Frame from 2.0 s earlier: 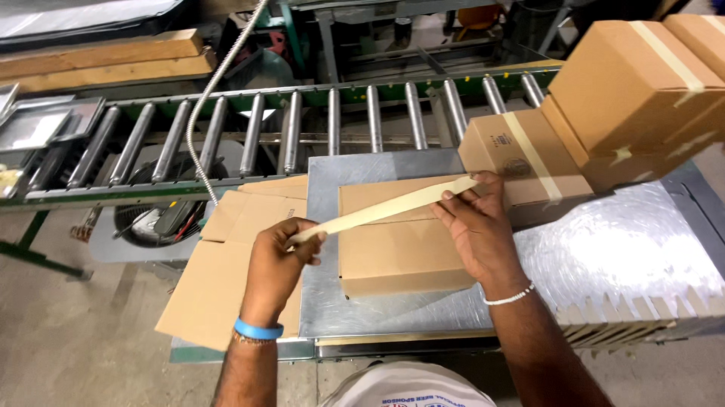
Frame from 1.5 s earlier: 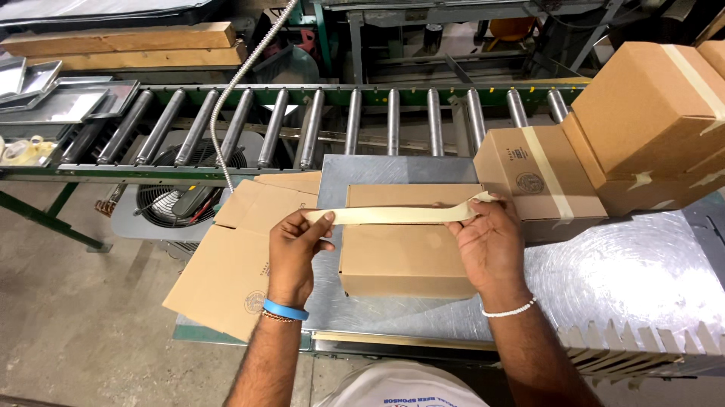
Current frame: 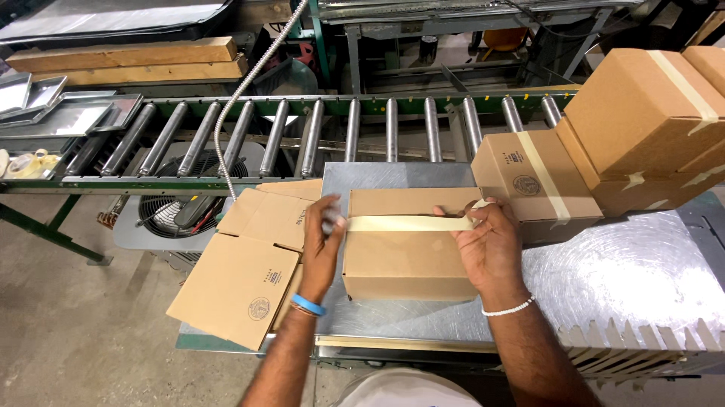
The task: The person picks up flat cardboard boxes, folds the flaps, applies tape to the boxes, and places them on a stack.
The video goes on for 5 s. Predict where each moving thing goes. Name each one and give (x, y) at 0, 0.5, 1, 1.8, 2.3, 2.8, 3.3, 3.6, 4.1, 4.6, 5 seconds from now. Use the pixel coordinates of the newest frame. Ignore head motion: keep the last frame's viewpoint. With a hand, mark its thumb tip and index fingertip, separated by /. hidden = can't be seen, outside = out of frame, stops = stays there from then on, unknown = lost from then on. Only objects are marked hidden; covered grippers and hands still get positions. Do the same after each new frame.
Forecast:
brown cardboard box: (412, 243) (417, 242) (417, 244) (422, 244) (403, 240) (418, 238) (418, 239) (414, 236) (420, 271) (417, 246) (412, 239)
left hand: (342, 218)/(336, 197) (374, 252)/(373, 216) (376, 252)/(374, 217) (375, 249)/(376, 205) (492, 271)/(468, 216) (375, 250)/(358, 211) (379, 251)/(358, 207) (372, 265)/(355, 228) (366, 282)/(333, 240) (401, 279)/(384, 258) (370, 262)/(361, 239)
right hand: (471, 212)/(487, 206) (510, 208)/(517, 212) (504, 222)/(502, 221) (487, 233)/(486, 235) (483, 233)/(486, 239) (482, 235)/(486, 237) (485, 249)/(482, 245) (511, 229)/(481, 233) (515, 290)/(506, 243) (468, 273)/(472, 220) (450, 252)/(454, 224)

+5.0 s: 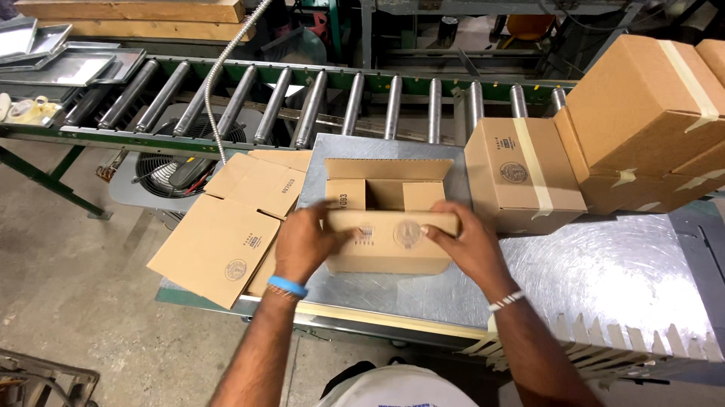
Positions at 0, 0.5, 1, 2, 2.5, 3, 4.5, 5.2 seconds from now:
brown cardboard box: (387, 217) (386, 223) (383, 223) (385, 222) (385, 222) (385, 221) (381, 218) (366, 208)
strip of masking tape: hidden hidden hidden (488, 334) (486, 334) (486, 333) (402, 250) (407, 220)
left hand: (343, 235)/(337, 212) (357, 232)/(331, 173) (372, 246)/(362, 203) (369, 243)/(363, 202) (369, 240)/(363, 199) (366, 241)/(362, 199) (369, 241)/(364, 201) (416, 244)/(410, 206)
right hand: (424, 233)/(432, 206) (422, 229)/(425, 202) (422, 220)/(426, 191) (504, 315)/(500, 311) (496, 313)/(499, 301) (497, 310)/(493, 299) (412, 220)/(436, 213) (418, 239)/(429, 193)

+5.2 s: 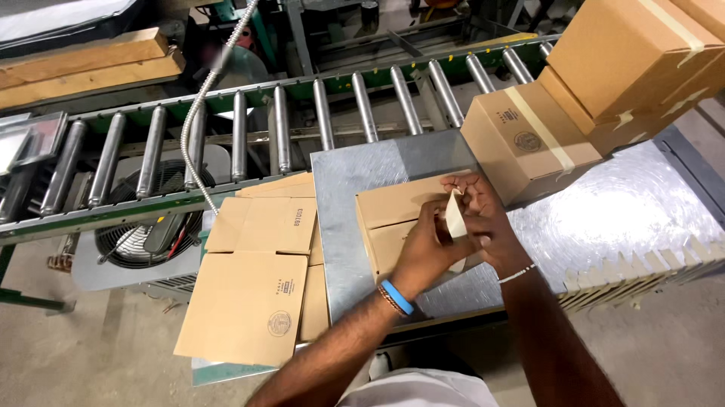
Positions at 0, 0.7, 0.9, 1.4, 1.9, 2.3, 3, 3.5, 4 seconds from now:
brown cardboard box: (406, 220) (423, 230) (423, 231) (425, 230) (427, 230) (424, 230) (424, 229) (431, 229) (432, 227)
strip of masking tape: (455, 220) (413, 215) (405, 214) (420, 221) (422, 220) (423, 219) stops
left hand: (482, 243)/(451, 205) (358, 240)/(354, 238) (343, 230)/(345, 226) (357, 235)/(356, 237) (360, 232)/(360, 238) (354, 232)/(359, 242) (391, 241)/(378, 211) stops
right hand: (478, 237)/(461, 186) (461, 205)/(482, 193) (467, 192)/(481, 193) (479, 187)/(494, 192) (483, 189)/(498, 193) (482, 189)/(499, 195) (489, 182)/(496, 190) (501, 196)/(506, 197) (487, 201)/(489, 207)

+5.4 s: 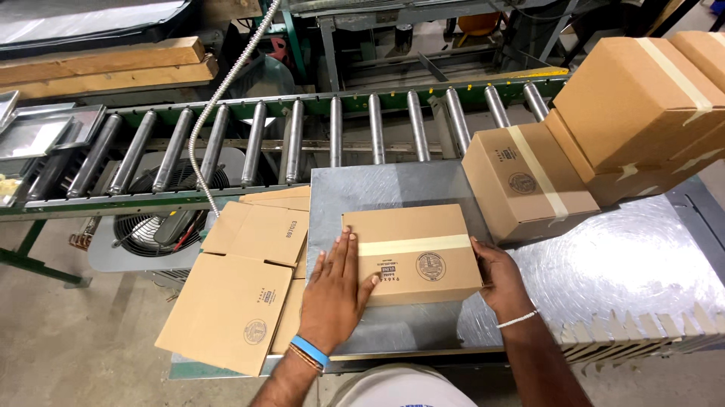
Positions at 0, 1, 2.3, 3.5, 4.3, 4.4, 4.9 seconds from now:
brown cardboard box: (412, 253) (401, 268) (568, 159) (560, 148) stops
brown cardboard box: (236, 285) (236, 285) (236, 285) (242, 285) (378, 262) (412, 268) (427, 269)
strip of masking tape: (410, 245) hidden (576, 141) hidden (587, 132) stops
left hand: (377, 277)/(354, 237) (348, 261)/(340, 228) (287, 257)/(277, 243) (229, 345)/(216, 357) (268, 318)/(257, 297) (295, 303)/(277, 268) (354, 294)/(326, 262)
right hand: (471, 241)/(467, 241) (454, 342)/(463, 245) (540, 212)/(615, 188) (412, 273)/(433, 268) (468, 259)/(510, 205) (487, 266)/(527, 212) (508, 280)/(526, 233)

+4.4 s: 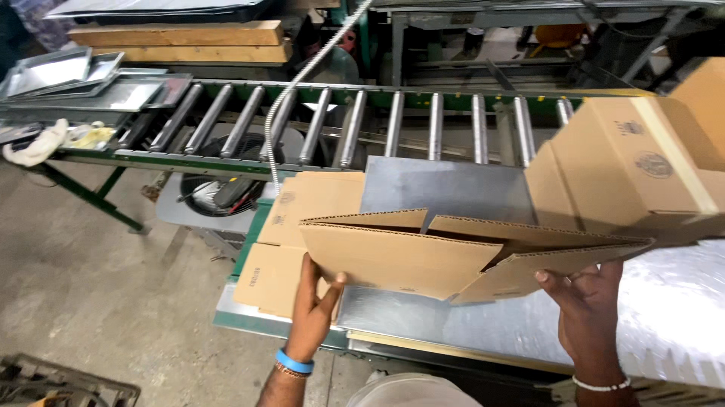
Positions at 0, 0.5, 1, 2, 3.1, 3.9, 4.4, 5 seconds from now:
brown cardboard box: (464, 258) (482, 261) (489, 237) (455, 233) (460, 237) (472, 253) stops
left hand: (342, 273)/(329, 239) (401, 273)/(376, 241) (365, 261)/(386, 215) (407, 235)/(382, 195) (449, 287)/(432, 216) (443, 279)/(429, 216) stops
right hand: (538, 274)/(593, 225) (560, 290)/(587, 247) (566, 303)/(579, 247) (500, 249)/(529, 199) (587, 266)/(579, 240) (598, 354)/(596, 348) (608, 353)/(598, 348) (617, 380)/(605, 381)

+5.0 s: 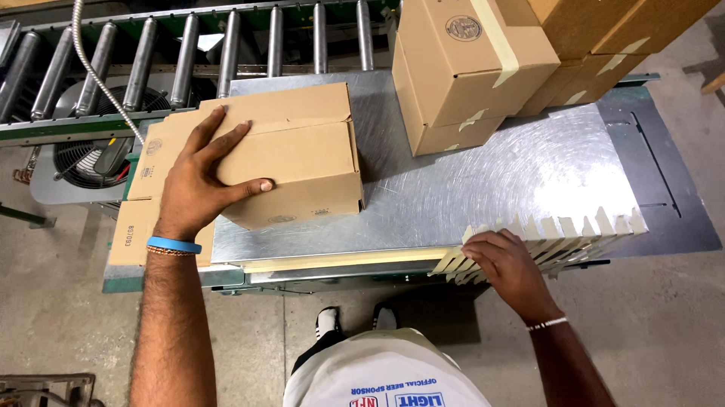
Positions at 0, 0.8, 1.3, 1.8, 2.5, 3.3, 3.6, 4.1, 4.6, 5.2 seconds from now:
brown cardboard box: (283, 156) (287, 152) (273, 149) (267, 149) (276, 152) (288, 159) (288, 159) (284, 156) stops
strip of masking tape: (451, 256) (399, 261) (281, 180) (293, 159) (246, 121) (268, 125) (270, 129) stops
left hand: (276, 187)/(249, 122) (272, 186)/(252, 122) (277, 187)/(255, 121) (259, 145)/(254, 114) (176, 150)/(175, 161) (203, 138)/(203, 141) (211, 144)/(207, 146) (216, 142)/(214, 152) (218, 142)/(212, 153) (205, 141)/(213, 153)
right hand: (469, 251)/(463, 254) (413, 265)/(411, 271) (297, 133)/(298, 130) (300, 109)/(306, 104) (312, 102)/(316, 88) (345, 97)/(351, 98) (340, 91)/(347, 97) (340, 92)/(349, 98) (333, 96)/(344, 103) (332, 97)/(344, 100)

